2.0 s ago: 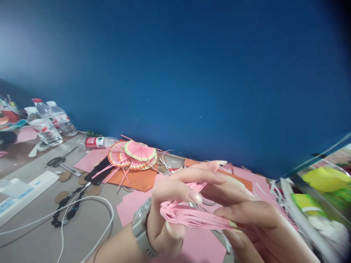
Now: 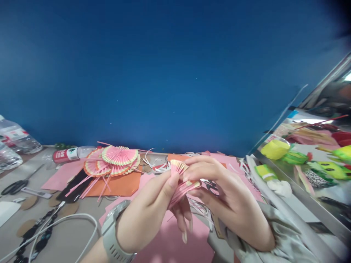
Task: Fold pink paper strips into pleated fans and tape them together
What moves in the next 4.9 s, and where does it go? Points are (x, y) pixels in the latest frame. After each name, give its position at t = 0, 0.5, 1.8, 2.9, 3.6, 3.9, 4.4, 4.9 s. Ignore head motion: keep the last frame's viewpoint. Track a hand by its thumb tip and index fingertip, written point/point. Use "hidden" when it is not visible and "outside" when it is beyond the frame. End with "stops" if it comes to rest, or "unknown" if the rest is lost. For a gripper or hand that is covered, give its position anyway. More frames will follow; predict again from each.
pleated pink paper with yellow tips: (177, 171) (178, 173) (176, 175) (176, 175) (179, 177) (178, 177) (162, 168) (145, 160)
pleated pink paper with orange and yellow tips: (183, 190) (183, 192) (189, 188) (189, 183) (194, 189) (194, 189) (183, 179) (155, 160)
left hand: (178, 173)/(195, 189) (180, 180)/(182, 203) (183, 180)/(192, 199) (182, 179)/(182, 202) (184, 180)/(190, 206) (183, 180)/(190, 204) (171, 172)/(184, 195) (152, 161)/(164, 157)
right hand: (193, 187)/(188, 182) (191, 192)/(184, 186) (195, 186)/(193, 179) (194, 183)/(199, 173) (203, 189)/(211, 185) (203, 191)/(209, 178) (199, 182)/(203, 161) (168, 185)/(160, 176)

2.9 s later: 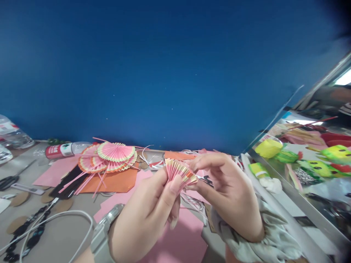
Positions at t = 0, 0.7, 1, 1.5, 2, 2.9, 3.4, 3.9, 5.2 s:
pleated pink paper with yellow tips: (173, 172) (176, 174) (175, 174) (160, 165) (142, 156) (148, 162) (130, 156) (150, 168) (184, 189)
pleated pink paper with orange and yellow tips: (186, 180) (191, 186) (191, 186) (180, 175) (152, 156) (186, 139) (164, 155) (152, 227) (200, 234)
left hand: (179, 176)/(179, 198) (181, 176)/(186, 202) (181, 177)/(187, 201) (168, 169)/(181, 192) (149, 158)/(162, 154) (153, 157)/(170, 158) (148, 161)/(155, 159) (156, 215)/(157, 184) (189, 194)/(181, 232)
right hand: (191, 179)/(197, 170) (200, 185)/(208, 181) (199, 187)/(207, 174) (196, 179)/(201, 157) (165, 181)/(157, 172) (199, 166)/(203, 151) (184, 178)/(186, 168) (198, 251)/(190, 171) (227, 216)/(220, 207)

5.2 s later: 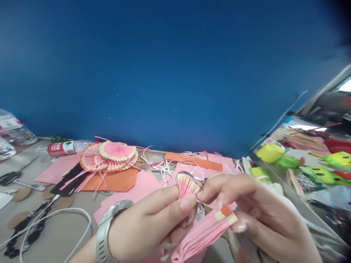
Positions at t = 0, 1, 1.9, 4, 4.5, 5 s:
pleated pink paper with yellow tips: (186, 189) (181, 182) (179, 181) (184, 205) (188, 219) (186, 207)
pleated pink paper with orange and yellow tips: (203, 234) (200, 222) (245, 225) (197, 237) (205, 244) (198, 239)
left hand: (191, 194)/(182, 232) (184, 187)/(185, 223) (180, 186)/(174, 224) (189, 222)/(202, 218) (210, 232)/outside (202, 217)/(196, 252)
right hand: (230, 217)/(223, 208) (227, 204)/(219, 194) (261, 189)/(245, 182) (208, 216)/(212, 202) (206, 234)/(216, 226) (201, 212)/(208, 208)

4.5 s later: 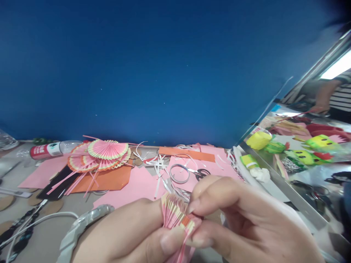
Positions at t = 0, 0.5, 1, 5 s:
pleated pink paper with yellow tips: (172, 215) (170, 203) (170, 205) (155, 204)
pleated pink paper with orange and yellow tips: (186, 240) (179, 235) (179, 237) (175, 233)
left hand: (191, 227)/outside (184, 212)/(181, 246) (185, 215)/(171, 250) (162, 216)/(168, 249)
right hand: (187, 230)/(194, 221) (183, 207)/(189, 202) (180, 206)/(188, 205) unknown

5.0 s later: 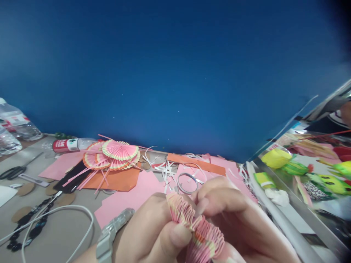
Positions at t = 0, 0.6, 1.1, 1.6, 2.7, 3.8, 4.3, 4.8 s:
pleated pink paper with yellow tips: (180, 212) (174, 193) (174, 193) (175, 194) (182, 196) (180, 204) (182, 200) (175, 177)
pleated pink paper with orange and yellow tips: (203, 245) (196, 226) (195, 216) (197, 228) (206, 226) (203, 229) (207, 227) (192, 201)
left hand: (194, 225)/(192, 260) (183, 198)/(184, 242) (185, 199)/(182, 221) (186, 201)/(184, 213) (182, 204)/(196, 225) (191, 210)/(215, 237) (188, 204)/(196, 226) (182, 181)/(186, 218)

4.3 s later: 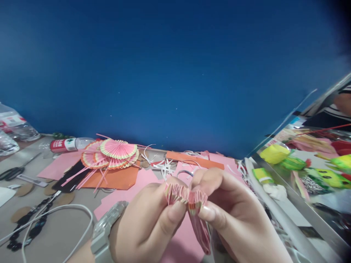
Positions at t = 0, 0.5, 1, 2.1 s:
pleated pink paper with yellow tips: (177, 195) (171, 173) (169, 173) (170, 191)
pleated pink paper with orange and yellow tips: (200, 221) (187, 196) (183, 198) (179, 193)
left hand: (182, 198)/(191, 220) (177, 176)/(182, 213) (177, 175)/(181, 216) (172, 170)/(180, 203)
right hand: (195, 201)/(205, 200) (189, 174)/(193, 180) (183, 172)/(181, 169) (176, 168)/(181, 173)

